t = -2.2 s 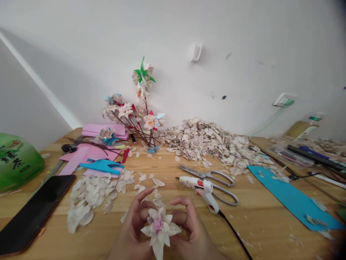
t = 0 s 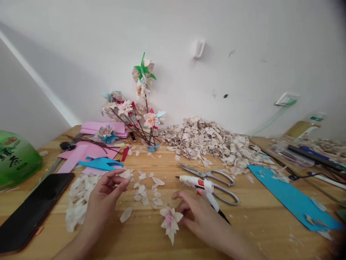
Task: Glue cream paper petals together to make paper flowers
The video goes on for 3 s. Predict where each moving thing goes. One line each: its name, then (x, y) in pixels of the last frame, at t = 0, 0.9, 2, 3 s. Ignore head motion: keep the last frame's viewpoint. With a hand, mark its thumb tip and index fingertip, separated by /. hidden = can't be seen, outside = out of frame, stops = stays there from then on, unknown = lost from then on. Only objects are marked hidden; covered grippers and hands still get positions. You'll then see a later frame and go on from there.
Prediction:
cream paper flower with pink center: (170, 221) (164, 214) (165, 206) (165, 206)
small cream paper petal: (128, 177) (144, 195) (163, 219) (164, 230)
left hand: (130, 178)/(125, 171) (143, 192)/(136, 181) (156, 216)/(159, 196) (159, 227)/(165, 206)
right hand: (184, 218)/(172, 201) (190, 216)/(173, 197) (165, 224)/(167, 221) (169, 230)/(167, 237)

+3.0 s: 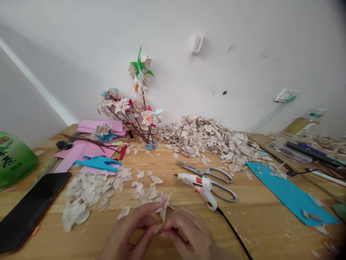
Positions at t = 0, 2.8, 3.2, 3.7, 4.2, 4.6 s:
small cream paper petal: (161, 229) hidden (125, 199) hidden hidden hidden
left hand: (156, 226)/(162, 205) (130, 259)/outside (121, 201)/(127, 198) (117, 208)/(126, 199) (125, 233)/(137, 237) (121, 223)/(135, 215)
right hand: (166, 229)/(164, 235) (205, 199)/(226, 219) (218, 210)/(223, 215) (166, 201)/(167, 201) (127, 179)/(118, 170) (129, 179)/(116, 167)

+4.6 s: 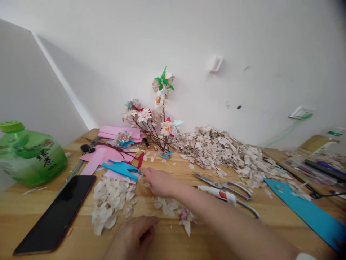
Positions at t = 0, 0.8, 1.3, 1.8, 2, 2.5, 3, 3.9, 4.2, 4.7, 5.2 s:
cream paper petal: hidden hidden hidden hidden hidden hidden (152, 204) (157, 217) (160, 220) (160, 225) (162, 219)
bunch of loose cream paper petals: (114, 198) (114, 198) (128, 194) (143, 203) (143, 202) (137, 203) (122, 197) stops
cut blue paper scrap: (122, 169) (118, 163) (121, 164) stops
left hand: (148, 231)/(159, 225) (119, 188)/(120, 179) (132, 208)/(136, 193) (128, 210)/(141, 196) (124, 204)/(135, 187) (121, 208)/(134, 185) (146, 206)/(144, 188) (152, 211)/(154, 190) (156, 215)/(156, 194) (159, 226)/(159, 198) (157, 211)/(149, 193)
right hand: (151, 186)/(138, 174) (138, 175)/(130, 162) (164, 189)/(156, 179) (164, 196)/(153, 184) (163, 194)/(153, 183) (152, 207)/(141, 199) (157, 210)/(154, 188) (164, 224)/(158, 199) (162, 234)/(157, 203) (161, 222)/(159, 204) (167, 207)/(171, 205)

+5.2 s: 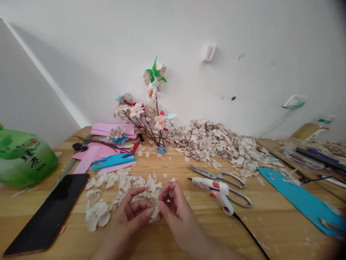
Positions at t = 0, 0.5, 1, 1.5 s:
left hand: (149, 205)/(143, 188) (154, 208)/(151, 193) (154, 206)/(146, 190) (157, 209)/(148, 191)
right hand: (159, 201)/(163, 198) (162, 200)/(162, 195) (160, 198)/(161, 194) (166, 197)/(169, 196)

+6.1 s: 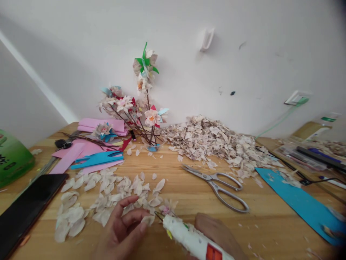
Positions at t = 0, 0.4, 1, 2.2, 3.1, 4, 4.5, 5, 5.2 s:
cream paper flower with pink center: (168, 209) (168, 209) (168, 209) (174, 218) (176, 220) (177, 215) (183, 215) (176, 215) (173, 216)
white hot glue gun: hidden (209, 194) (204, 190) stops
cream paper petal: (149, 220) (147, 216) (143, 213) (141, 207) (153, 223) (143, 210) (145, 209) (154, 225) (156, 228)
left hand: (147, 215)/(136, 197) (146, 214)/(140, 198) (144, 208)/(137, 195) (139, 203)/(133, 191) (152, 223)/(145, 204) (143, 206)/(135, 195) (145, 207)/(137, 195) (152, 223)/(145, 209) (156, 225)/(148, 216)

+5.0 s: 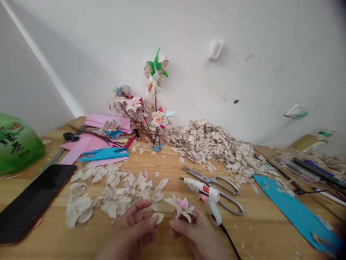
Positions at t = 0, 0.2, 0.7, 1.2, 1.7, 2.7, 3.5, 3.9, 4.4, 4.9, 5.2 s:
cream paper flower with pink center: (180, 209) (177, 209) (177, 224) (176, 232) (177, 234) (177, 232) (177, 217) (176, 217) (174, 224) (177, 240) (179, 247)
cream paper petal: (158, 217) (159, 221) (162, 225) (163, 233) (162, 232) hidden hidden hidden hidden hidden hidden
left hand: (158, 215)/(149, 203) (160, 217)/(152, 209) (162, 221)/(153, 209) (162, 228)/(153, 211) (158, 216)/(155, 207) unknown

